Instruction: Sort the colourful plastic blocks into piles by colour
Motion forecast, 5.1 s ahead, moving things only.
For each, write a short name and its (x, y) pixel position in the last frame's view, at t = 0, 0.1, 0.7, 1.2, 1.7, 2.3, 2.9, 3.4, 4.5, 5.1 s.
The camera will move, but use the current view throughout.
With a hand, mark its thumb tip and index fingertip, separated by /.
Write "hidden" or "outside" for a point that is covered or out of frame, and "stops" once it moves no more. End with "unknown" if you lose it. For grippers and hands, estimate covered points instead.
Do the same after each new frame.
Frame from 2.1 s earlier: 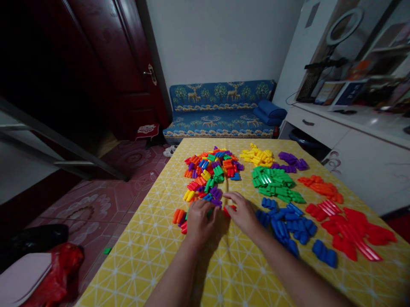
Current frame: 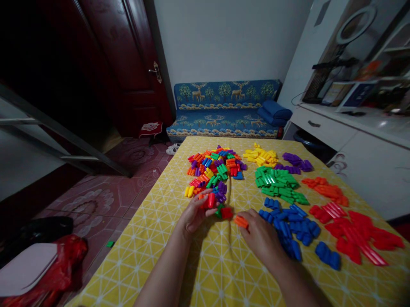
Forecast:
orange plastic block: (242, 223) (239, 216) (246, 205) (281, 195) (295, 195) (315, 195) stops
orange plastic block: (203, 198) (206, 200) (208, 201) (208, 201) (209, 201) (215, 206) (214, 205) (214, 204) (214, 204) (217, 204)
red plastic block: (211, 200) (216, 200) (221, 198) (220, 198) (221, 198) (229, 210) (302, 184) hidden hidden hidden
left hand: (209, 196)/(212, 191) (210, 200)/(213, 189) (206, 197)/(212, 187) (205, 197)/(211, 188) (208, 199)/(211, 187) (221, 210)/(219, 189) (218, 207)/(220, 191) (217, 206)/(219, 190) (214, 201)/(219, 191) (218, 208)/(224, 194)
right hand: (244, 224)/(237, 216) (239, 219)/(235, 210) (253, 203)/(246, 198) (296, 193)/(284, 190) (345, 193)/(329, 184) (227, 215)/(222, 201) (303, 183)/(301, 187) (367, 225)/(363, 216) unknown

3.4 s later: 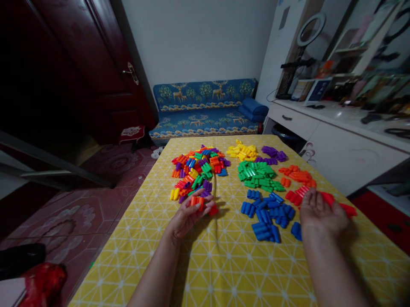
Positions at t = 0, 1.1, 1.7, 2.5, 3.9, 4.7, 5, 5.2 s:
orange plastic block: (197, 203) (198, 203) (200, 203) (281, 177) hidden hidden hidden hidden
green plastic block: (204, 211) (204, 211) (204, 211) (204, 211) (209, 202) (230, 187) hidden hidden
left hand: (201, 204)/(203, 189) (198, 200)/(203, 190) (202, 207)/(207, 192) (197, 196)/(197, 191) unknown

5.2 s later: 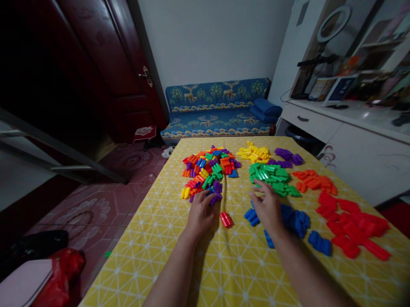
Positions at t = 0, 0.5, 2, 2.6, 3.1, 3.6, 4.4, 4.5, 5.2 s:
yellow plastic block: (185, 193) (185, 193) (185, 193) (187, 193) (217, 207) (225, 208) hidden hidden hidden
left hand: (215, 208)/(217, 194) (212, 206)/(217, 199) (212, 203)/(213, 197) (186, 199)/(188, 188) (211, 200)/(215, 197) (221, 205)/(222, 204) (217, 205)/(222, 205) (216, 205)/(220, 205) (206, 206)/(208, 192)
right hand: (250, 192)/(253, 182) (226, 218)/(220, 213) (308, 199)/(305, 196) (222, 219)/(214, 212) (224, 211)/(226, 196) (223, 213)/(221, 205) unknown

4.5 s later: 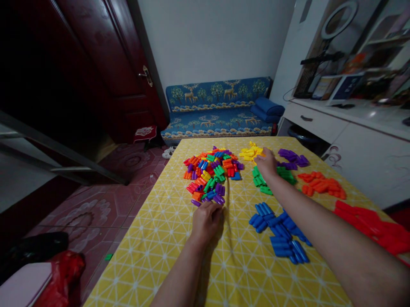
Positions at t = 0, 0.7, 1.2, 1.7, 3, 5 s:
purple plastic block: (219, 200) (222, 206) (228, 202) (225, 204) (215, 204) hidden
purple plastic block: hidden hidden hidden hidden (206, 206) (211, 198)
left hand: (219, 210)/(223, 209) (209, 211)/(211, 195) (203, 206)/(204, 196) (203, 200)/(206, 197) (198, 197)/(209, 189) (209, 195)/(217, 196)
right hand: (253, 158)/(254, 149) (219, 207)/(216, 201) (231, 199)/(231, 193) (229, 200)/(228, 193) (220, 209)/(215, 199) unknown

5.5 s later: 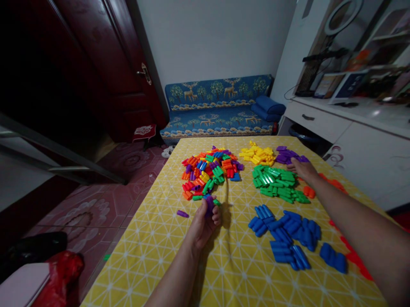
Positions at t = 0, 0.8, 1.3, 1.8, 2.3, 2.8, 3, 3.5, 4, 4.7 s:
purple plastic block: (208, 201) (216, 203) (244, 195) (280, 158) hidden hidden hidden hidden hidden hidden
purple plastic block: (209, 211) (213, 213) (210, 215) (213, 212) (219, 210) (294, 159) hidden hidden hidden hidden
thin purple plastic block: (183, 213) (183, 213) (183, 213) (183, 213) (183, 213) (183, 213) (183, 213) hidden hidden (227, 207)
left hand: (206, 198)/(215, 198) (215, 203)/(221, 201) (224, 211)/(226, 210) (206, 198)/(218, 197) (204, 203)/(222, 197) (211, 206)/(226, 198) (211, 205)/(214, 198) (192, 208)/(185, 200) (199, 190)/(201, 184) (229, 208)/(228, 204)
right hand: (292, 158)/(286, 165) (246, 172)/(242, 169) (242, 196)/(239, 192) (274, 167)/(274, 158) (219, 213)/(211, 208) (290, 160)/(291, 153) (265, 173)/(267, 160) (223, 217)/(220, 203) (222, 217)/(217, 206) (226, 208)/(226, 203)

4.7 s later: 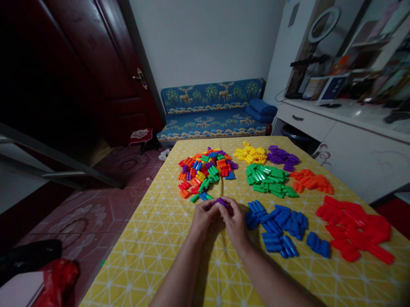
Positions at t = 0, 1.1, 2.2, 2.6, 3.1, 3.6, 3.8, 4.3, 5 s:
thin purple plastic block: (222, 203) (212, 208) (272, 158) hidden hidden hidden hidden hidden hidden
bunch of green plastic blocks: (213, 174) (213, 174) (213, 174) (213, 174) (214, 172) (214, 181) (213, 188) (210, 195) (220, 204)
left hand: (222, 203)/(222, 200) (197, 194)/(217, 189) (206, 192)/(215, 189) (206, 198)/(207, 191) (217, 184)/(220, 169) (216, 188)/(219, 184) (215, 198)/(219, 193) (214, 202)/(216, 200) (221, 203)/(219, 200)
right hand: (220, 203)/(220, 200) (214, 212)/(207, 201) (268, 158)/(270, 157) (221, 202)/(222, 195) (221, 205)/(223, 196) (221, 205)/(223, 195) (221, 205)/(223, 195) (221, 204)/(223, 196) (223, 203)/(222, 199)

